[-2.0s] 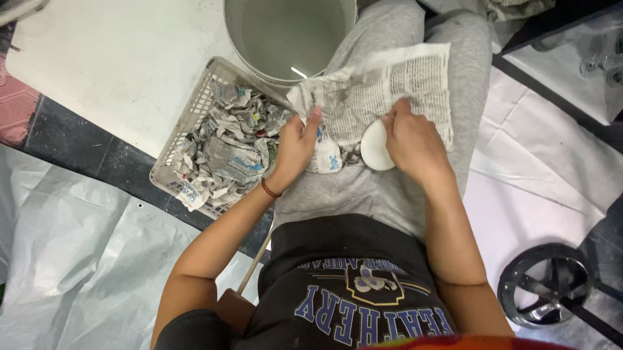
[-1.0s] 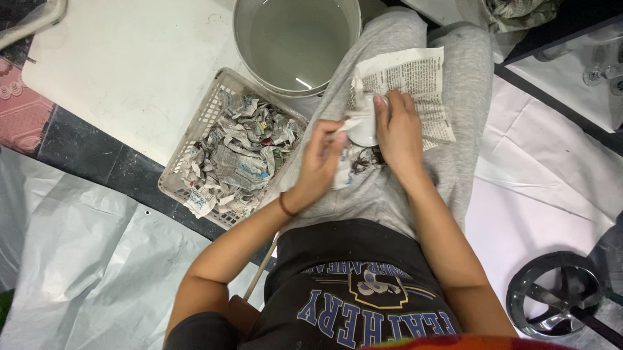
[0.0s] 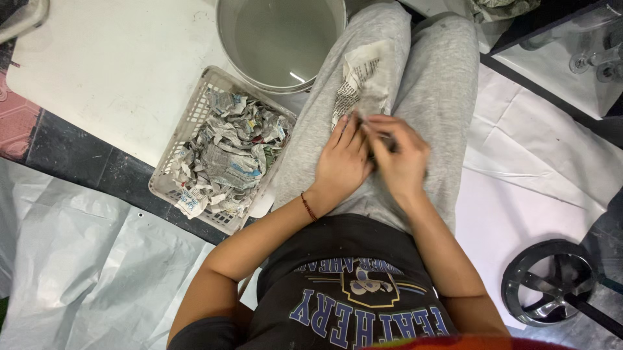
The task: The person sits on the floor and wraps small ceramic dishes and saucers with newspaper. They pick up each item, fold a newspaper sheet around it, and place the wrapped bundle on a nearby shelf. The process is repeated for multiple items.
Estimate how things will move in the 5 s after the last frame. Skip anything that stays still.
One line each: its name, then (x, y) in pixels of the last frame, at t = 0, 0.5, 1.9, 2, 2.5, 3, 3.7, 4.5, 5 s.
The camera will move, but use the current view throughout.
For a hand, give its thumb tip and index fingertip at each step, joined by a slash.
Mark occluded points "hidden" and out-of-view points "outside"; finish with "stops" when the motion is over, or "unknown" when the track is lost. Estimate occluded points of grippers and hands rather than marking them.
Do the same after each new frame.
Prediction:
newspaper sheet with small blue lettering: (360, 97) (356, 100) (358, 101) (362, 101) (374, 98) (370, 97) (354, 109) (378, 80) outside
left hand: (373, 162)/(365, 127) (358, 186)/(366, 169) (331, 109)/(332, 90) (337, 108)/(334, 82) (365, 135)/(367, 110) (361, 127)/(359, 117) (355, 117)/(337, 90) (355, 89)/(363, 78) (367, 8)/outside
right hand: (369, 130)/(373, 124) (349, 133)/(341, 119) (367, 143)/(371, 136) (371, 135)/(374, 130) (376, 119)/(383, 104) (396, 87)/(409, 72) (357, 135)/(352, 114) (395, 94)/(397, 70) (399, 0)/outside

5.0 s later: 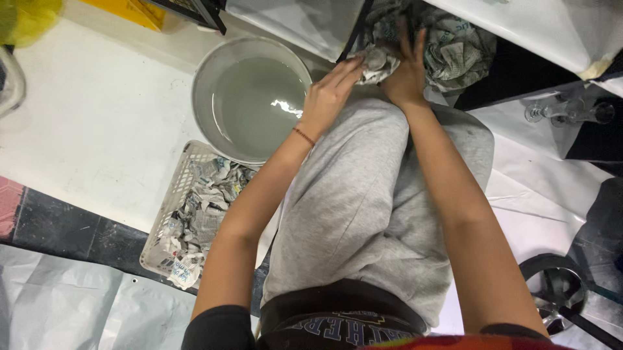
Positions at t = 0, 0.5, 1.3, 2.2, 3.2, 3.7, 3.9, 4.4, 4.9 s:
newspaper sheet with small blue lettering: (377, 65) (387, 43) (382, 39) (390, 28) (388, 16) (386, 15) (386, 31) stops
left hand: (348, 83)/(361, 67) (371, 61)/(380, 42) (362, 62)/(375, 48) (375, 48)/(390, 25) (374, 49)/(385, 27) (371, 60)/(383, 36) (370, 74)/(387, 50) (374, 129)/(389, 103) (243, 186)/(240, 182)
right hand: (377, 65)/(380, 47) (398, 67)/(392, 61) (402, 28)/(401, 23) (387, 66)/(388, 57) (391, 52)/(393, 28) (394, 55)/(393, 37) (404, 71)/(403, 49) (376, 132)/(373, 113) (262, 210)/(249, 192)

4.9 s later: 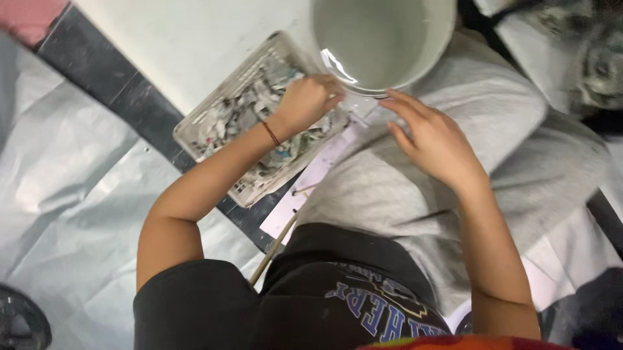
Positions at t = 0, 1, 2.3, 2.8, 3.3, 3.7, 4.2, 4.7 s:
newspaper scrap with color photo: hidden (301, 120) (290, 141) stops
newspaper sheet with long blue headline: hidden hidden (287, 97) (269, 98) (353, 105) (510, 168) (550, 182) (563, 203)
left hand: (338, 101)/(336, 96) (280, 117)/(282, 100) (289, 102)/(269, 101) (268, 116)/(262, 104) (340, 107)/(319, 72) (442, 131)/(452, 103) (504, 172)/(559, 137) (507, 198)/(565, 150)
right hand: (389, 126)/(383, 102) (303, 137)/(303, 104) (316, 134)/(317, 124) (291, 137)/(293, 91) (370, 128)/(389, 104) (563, 185)/(602, 185) (569, 223)/(554, 213) (560, 240)/(597, 217)

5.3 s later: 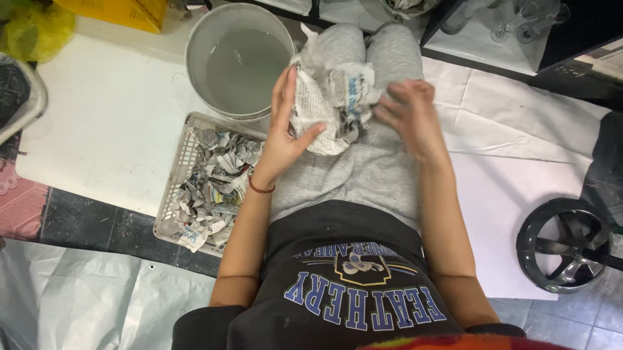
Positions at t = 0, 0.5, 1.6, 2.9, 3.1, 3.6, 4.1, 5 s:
newspaper sheet with long blue headline: (333, 95) (335, 85) (343, 79) outside outside (369, 43) (346, 127) (324, 127)
blue-rimmed white saucer: hidden hidden hidden hidden outside (391, 19) (338, 132) (333, 138)
left hand: (327, 128)/(294, 69) (310, 125)/(266, 65) (350, 138)/(356, 90) outside outside (347, 99)/(350, 89) (304, 167)/(306, 166) (295, 110)/(301, 112)
right hand: (406, 85)/(405, 86) (398, 84)/(406, 68) (402, 42)/(402, 46) outside outside (410, 62)/(402, 46) (372, 157)/(355, 146) (334, 161)/(332, 131)

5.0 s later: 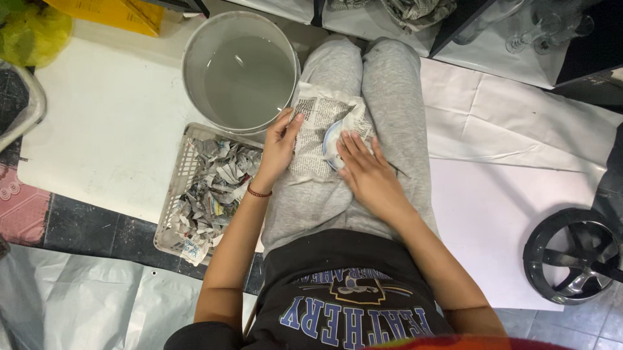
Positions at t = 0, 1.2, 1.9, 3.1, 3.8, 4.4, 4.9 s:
newspaper sheet with long blue headline: (331, 134) (350, 142) (346, 143) (345, 148) (347, 147) (348, 142) (380, 61)
left hand: (301, 118)/(307, 119) (343, 185)/(355, 154) (348, 166)/(359, 142) (328, 163)/(330, 149) (350, 161)/(345, 155) (345, 159)/(346, 121) unknown
right hand: (343, 170)/(340, 139) (370, 164)/(365, 153) (345, 136)/(346, 94) (360, 156)/(356, 127) (350, 173)/(361, 133) (361, 155)/(350, 135) (393, 83)/(380, 58)

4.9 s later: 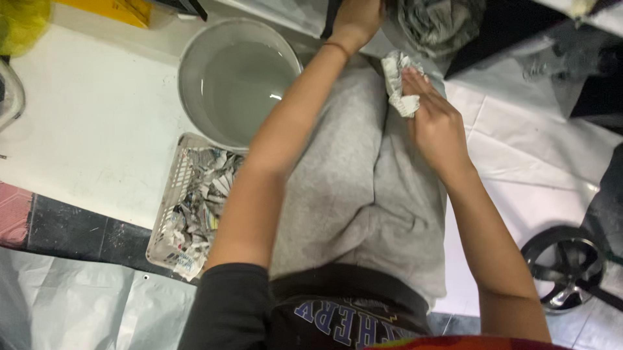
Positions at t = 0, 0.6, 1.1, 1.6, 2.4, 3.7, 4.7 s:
newspaper sheet with long blue headline: (403, 83) (394, 5) hidden hidden hidden hidden hidden
pale crumpled newspaper sheet: hidden hidden hidden hidden hidden (248, 178) (210, 181)
right hand: (413, 106)/(403, 80) (406, 17)/outside (396, 12)/(405, 11) unknown

